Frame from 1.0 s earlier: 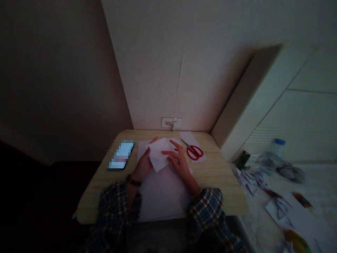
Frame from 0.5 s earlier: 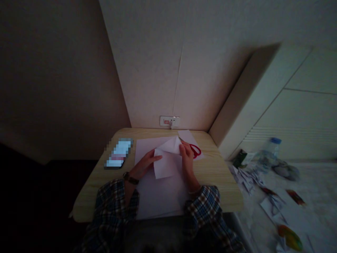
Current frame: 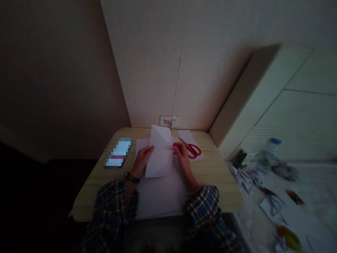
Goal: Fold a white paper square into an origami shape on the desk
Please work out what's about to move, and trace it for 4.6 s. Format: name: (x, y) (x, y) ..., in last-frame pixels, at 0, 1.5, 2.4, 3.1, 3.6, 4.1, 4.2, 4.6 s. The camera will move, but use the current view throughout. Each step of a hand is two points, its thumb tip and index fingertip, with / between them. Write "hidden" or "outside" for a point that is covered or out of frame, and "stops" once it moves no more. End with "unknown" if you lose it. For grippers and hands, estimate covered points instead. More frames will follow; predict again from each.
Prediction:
creased white paper square: (160, 151) (157, 156) (157, 153) (157, 154) (159, 157) (163, 161) (161, 162) (160, 162)
left hand: (155, 148)/(154, 153) (156, 150)/(149, 138) (155, 149)/(153, 145) (153, 149)/(150, 138) (148, 142)/(159, 142) (160, 151)/(160, 152) stops
right hand: (174, 148)/(175, 145) (165, 156)/(164, 150) (172, 149)/(168, 146) (171, 151)/(166, 144) (171, 150)/(170, 154) (173, 148)/(175, 154) (170, 150)/(172, 154) unknown

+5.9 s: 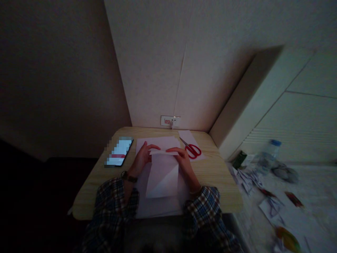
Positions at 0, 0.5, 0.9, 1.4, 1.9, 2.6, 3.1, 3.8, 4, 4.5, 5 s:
creased white paper square: (163, 174) (167, 172) (166, 168) (168, 168) (168, 167) (160, 166) (159, 166) (160, 164) (161, 163) (166, 164) (164, 166)
left hand: (150, 142)/(161, 150) (163, 155)/(162, 152) (160, 150)/(160, 148) (163, 154)/(163, 150) (165, 162)/(164, 150) (161, 153)/(157, 148) (161, 155)/(158, 149) (159, 150)/(158, 151) stops
right hand: (173, 154)/(168, 153) (179, 148)/(172, 147) (176, 148)/(174, 147) (172, 151)/(174, 147) (171, 151)/(173, 147) (168, 155)/(171, 145) (168, 154)/(169, 151) (169, 153)/(168, 152) (170, 152)/(170, 153) (173, 150)/(177, 156) (170, 152)/(175, 157)

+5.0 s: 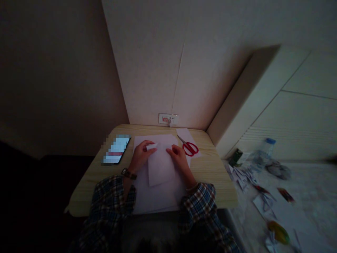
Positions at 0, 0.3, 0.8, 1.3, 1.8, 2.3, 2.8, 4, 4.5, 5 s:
creased white paper square: (161, 164) (160, 168) (159, 168) (158, 170) (158, 168) (158, 167) (158, 167) (156, 172) (156, 173) (157, 176)
left hand: (157, 148)/(154, 144) (158, 150)/(156, 147) (156, 148)/(155, 149) (155, 147)/(154, 149) (155, 147)/(154, 149) (154, 146)/(154, 148) (154, 146)/(154, 147) (159, 150)/(157, 152) (159, 151)/(159, 152) (160, 152)/(160, 154)
right hand: (167, 150)/(172, 155) (165, 151)/(171, 156) (164, 152)/(170, 157) (164, 152)/(169, 157) (164, 152)/(169, 157) (164, 151)/(168, 156) (164, 151)/(168, 156) (163, 152)/(164, 153) stops

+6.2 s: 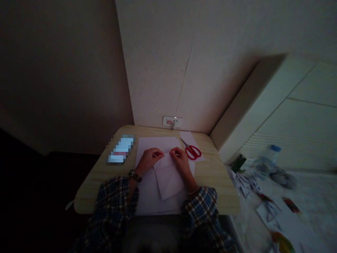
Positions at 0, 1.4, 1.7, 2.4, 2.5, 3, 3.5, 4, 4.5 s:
creased white paper square: (168, 176) (161, 152) (159, 148) (163, 134) (164, 138) (165, 140) (167, 140) (163, 139) (162, 139)
left hand: (164, 155)/(163, 156) (144, 142)/(145, 143) (143, 142)/(142, 142) (160, 148)/(158, 146) (161, 150)/(161, 147) (163, 151)/(161, 147) (164, 154)/(161, 143) (163, 150)/(158, 140) (162, 151)/(158, 138)

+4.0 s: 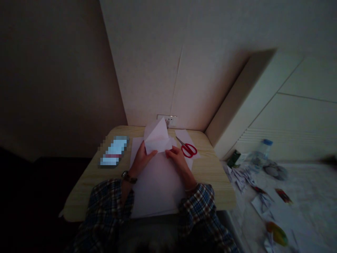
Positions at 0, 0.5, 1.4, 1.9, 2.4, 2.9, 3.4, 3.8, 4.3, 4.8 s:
creased white paper square: (157, 138) (157, 138) (160, 138) (161, 142) (161, 142) (161, 145) (158, 142) (162, 140) (160, 140) (158, 139)
left hand: (158, 150)/(152, 139) (157, 150)/(152, 138) (156, 147)/(155, 146) (155, 147)/(156, 143) (155, 147)/(155, 143) (157, 149)/(157, 148) (153, 146)/(153, 144) (154, 147)/(153, 146) stops
right hand: (165, 151)/(168, 154) (167, 150)/(168, 154) (163, 152)/(162, 152) (165, 151)/(169, 157) (165, 151)/(164, 152) (165, 151)/(163, 149) (159, 155)/(160, 155) (159, 158)/(161, 161) stops

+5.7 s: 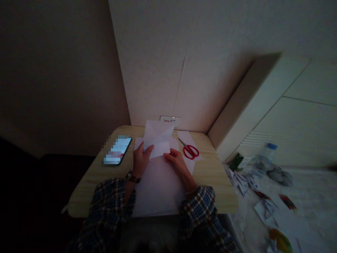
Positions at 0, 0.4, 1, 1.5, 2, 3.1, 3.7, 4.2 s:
creased white paper square: (158, 138) (157, 138) (155, 137) (165, 144) (165, 145) (169, 144) (164, 145) (162, 146)
left hand: (153, 145)/(151, 145) (152, 145)/(150, 146) (151, 144)/(150, 144) (159, 149)/(157, 149) (163, 153)/(159, 145) (162, 156)/(163, 149) (155, 147)/(153, 147) (155, 147)/(153, 144)
right hand: (165, 154)/(167, 157) (166, 153)/(168, 156) (167, 152)/(168, 154) (168, 151)/(166, 148) (169, 150)/(168, 147) (173, 148)/(172, 145) (168, 151)/(167, 149) (168, 151)/(168, 155)

